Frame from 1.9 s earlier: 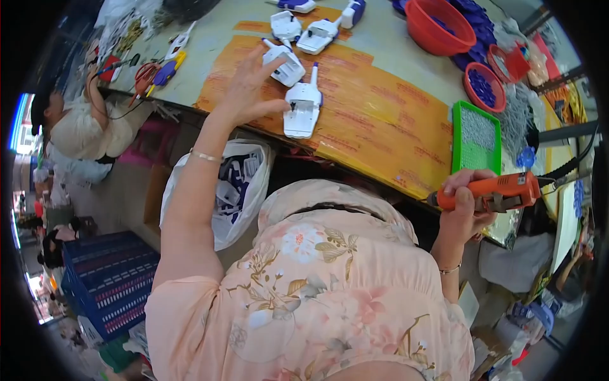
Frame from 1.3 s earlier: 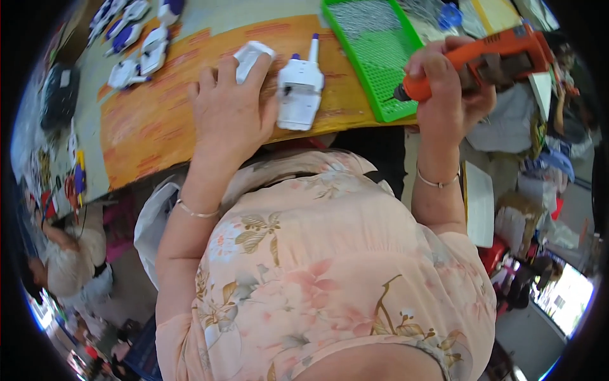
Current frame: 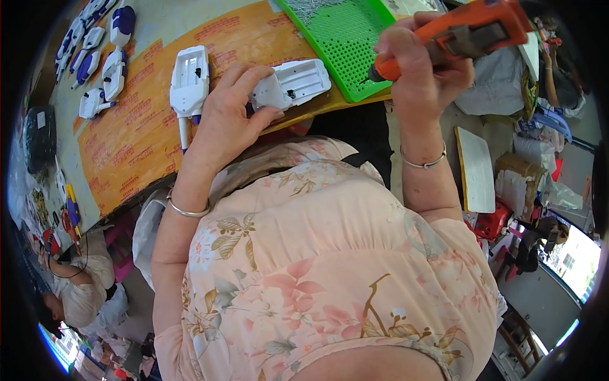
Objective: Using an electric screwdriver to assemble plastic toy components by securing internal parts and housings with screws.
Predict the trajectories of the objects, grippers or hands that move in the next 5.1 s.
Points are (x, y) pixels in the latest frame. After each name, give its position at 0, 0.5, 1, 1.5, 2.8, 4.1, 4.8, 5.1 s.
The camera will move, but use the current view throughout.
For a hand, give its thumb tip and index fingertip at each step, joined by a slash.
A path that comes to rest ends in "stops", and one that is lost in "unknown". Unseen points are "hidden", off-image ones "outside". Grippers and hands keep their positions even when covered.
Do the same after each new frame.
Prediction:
orange electric screwdriver: (452, 38) outside outside (333, 4) (471, 37) (421, 28) (458, 31) (465, 33)
white and purple toy walkie-talkie: (289, 85) (299, 87) (299, 87) (298, 85) (297, 83) (297, 83) (248, 76) (255, 78)
left hand: (274, 110)/(268, 75) (283, 115)/(279, 78) (283, 115)/(279, 78) (283, 112)/(280, 78) (284, 109)/(280, 75) (287, 108)/(280, 74) (252, 97)/(262, 58) (257, 101)/(260, 63)
right hand: (397, 34)/(409, 18) (296, 13)/outside (286, 17)/outside (297, 21)/outside (498, 106)/(495, 43) (353, 36)/(369, 8) (415, 25)/(424, 16) (422, 26)/(437, 17)

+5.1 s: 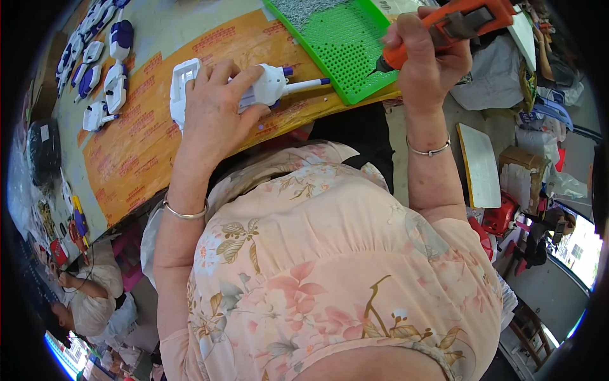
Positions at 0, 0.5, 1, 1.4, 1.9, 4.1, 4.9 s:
orange electric screwdriver: (452, 27) (391, 6) (340, 3) (300, 19) (394, 6) (446, 32) (333, 26)
white and purple toy walkie-talkie: (253, 87) (258, 89) (257, 90) (260, 92) (246, 86) (200, 49) (200, 49)
white and purple toy walkie-talkie: (184, 92) (184, 92) (184, 92) (184, 92) (184, 92) (260, 111) (265, 109)
left hand: (256, 109)/(256, 71) (266, 106)/(271, 71) (265, 103)/(273, 72) (270, 103)/(276, 72) (272, 100)/(258, 72) (271, 126)/(265, 96) (279, 126)/(273, 94)
right hand: (409, 23)/(423, 14) (290, 30)/outside (248, 37)/outside (241, 69)/(260, 35) (315, 25)/outside (387, 23)/outside (251, 100)/(282, 63)

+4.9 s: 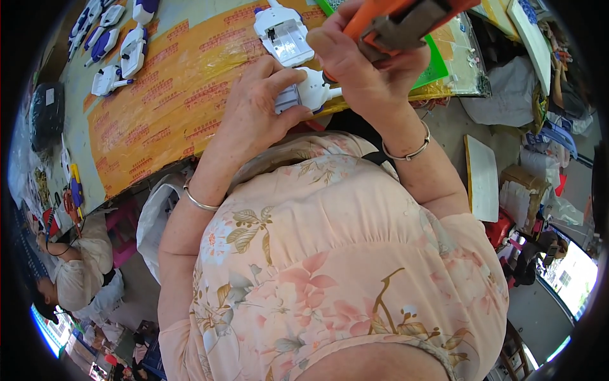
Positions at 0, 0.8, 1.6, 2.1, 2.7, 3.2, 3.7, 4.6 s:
orange electric screwdriver: (400, 23) (473, 42) (471, 54) (482, 48) (393, 14) (366, 15) (481, 46) (486, 49)
white and purple toy walkie-talkie: (298, 91) (288, 93) (304, 84) (310, 86) (313, 86) (313, 86) (319, 79) (318, 79)
left hand: (304, 112)/(303, 78) (307, 93)/(287, 62) (278, 105)/(287, 67) (292, 109)/(298, 73) (300, 111)/(302, 75) (299, 108)/(304, 74) stops
right hand: (299, 76)/(345, 46) (450, 52)/(463, 32) (419, 41)/(441, 30) (426, 21)/(450, 9) (310, 23)/outside (310, 32)/(336, 8) (468, 72)/(477, 46) (443, 35)/(455, 13)

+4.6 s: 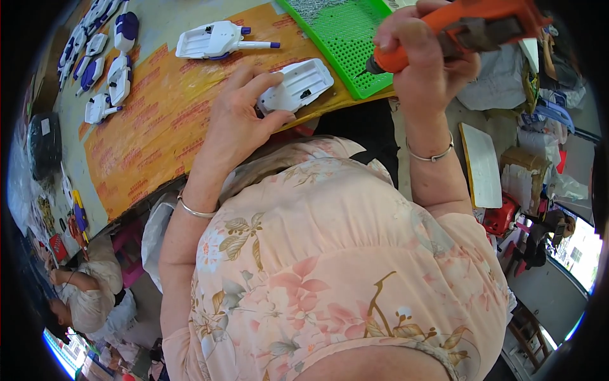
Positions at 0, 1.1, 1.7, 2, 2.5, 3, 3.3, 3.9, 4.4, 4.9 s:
orange electric screwdriver: (457, 30) (392, 18) (385, 16) (459, 44) (405, 38) (402, 44) (403, 48) (400, 47) (367, 42) (363, 39)
white and purple toy walkie-talkie: (209, 40) (209, 40) (209, 40) (209, 40) (209, 40) (209, 40) (209, 40) (222, 64) (165, 166) (188, 249)
white and purple toy walkie-talkie: (295, 87) (293, 87) (292, 85) (276, 88) (236, 97) (203, 84) (223, 21) (218, 36) (152, 135) (176, 245)
left hand: (286, 115)/(279, 81) (293, 118)/(300, 97) (287, 116)/(299, 92) (252, 110)/(264, 82) (198, 117)/(223, 89) (190, 115)/(190, 76) (203, 52)/(214, 17) (228, 77)/(226, 30) (171, 179)/(158, 121) (193, 255)/(174, 237)
right hand: (407, 24)/outside (316, 43)/(334, 10) (327, 38)/(338, 13) (396, 54)/(415, 12) (338, 69)/(356, 26) (341, 69)/(355, 29) (332, 77)/(352, 35) (332, 75)/(351, 35) (320, 66)/(327, 23) (328, 58)/(329, 16)

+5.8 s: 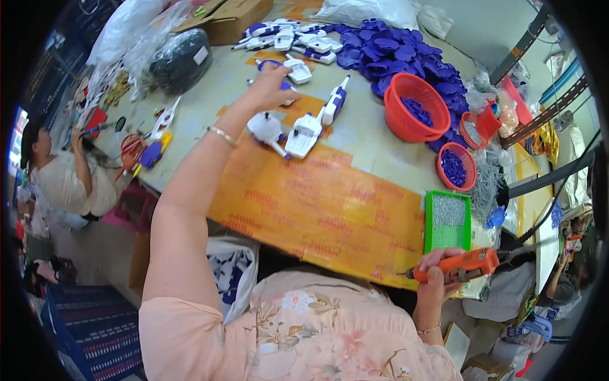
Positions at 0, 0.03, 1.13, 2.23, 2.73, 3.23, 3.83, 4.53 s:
orange electric screwdriver: (459, 267) (459, 266) (462, 251) (457, 247) (462, 247) (461, 233) (463, 259) (480, 280)
white and purple toy walkie-talkie: (265, 128) (265, 128) (265, 128) (265, 128) (265, 128) (265, 128) (265, 128) (325, 193)
white and purple toy walkie-talkie: (334, 105) (334, 105) (334, 105) (375, 134) (419, 175) stops
white and purple toy walkie-talkie: (297, 70) (297, 70) hidden (339, 124) (412, 194) stops
white and purple toy walkie-talkie: (270, 67) (269, 65) (314, 80) (315, 143) (386, 170) stops
white and purple toy walkie-talkie: (282, 92) (282, 92) (299, 104) (364, 181) stops
white and purple toy walkie-talkie: hidden hidden (280, 105) (239, 141) (239, 141) (239, 141) (239, 141) (289, 181)
white and purple toy walkie-talkie: hidden hidden hidden (242, 108) (242, 108) (242, 108) (295, 172) (300, 143)
white and purple toy walkie-talkie: hidden hidden (255, 76) (255, 76) (255, 76) (255, 76) (322, 133) (319, 114)
white and purple toy walkie-talkie: hidden hidden (276, 48) (276, 48) (276, 48) (280, 67) (362, 123) (377, 134)
left hand: (297, 101)/(291, 75) (300, 91)/(293, 65) (320, 105)/(314, 98) (333, 134)/(354, 123) (272, 62)/(268, 46) (277, 70)/(278, 64) (354, 104)/(350, 103) (293, 200)/(320, 187)
right hand: (429, 267)/(448, 253) (428, 265)/(448, 251) (428, 250)/(452, 236) (422, 250)/(448, 232) (433, 245)/(454, 234) (432, 233)/(455, 218) (430, 253)/(455, 238) (447, 274)/(469, 257)

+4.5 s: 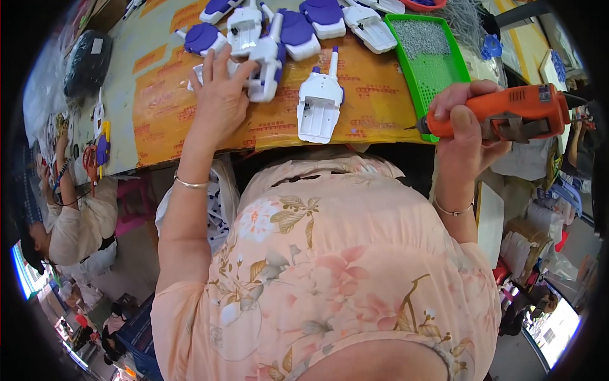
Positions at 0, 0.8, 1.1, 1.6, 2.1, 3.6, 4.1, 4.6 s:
orange electric screwdriver: (500, 113) (512, 96) (495, 74) (491, 69) (490, 68) (441, 57) (493, 66) (482, 61)
white and purple toy walkie-talkie: (319, 107) (362, 107) (368, 110) (370, 109) (371, 109) (375, 106) stops
left hand: (233, 93)/(253, 66) (340, 127)/(354, 90) (339, 126)/(356, 93) unknown
right hand: (446, 107)/(470, 81) (502, 108)/(513, 102) (480, 68)/(490, 68) (465, 50)/(479, 53) (469, 53)/(479, 53) (388, 51)/(409, 48) (497, 56)/(502, 57) (463, 40)/(473, 45)

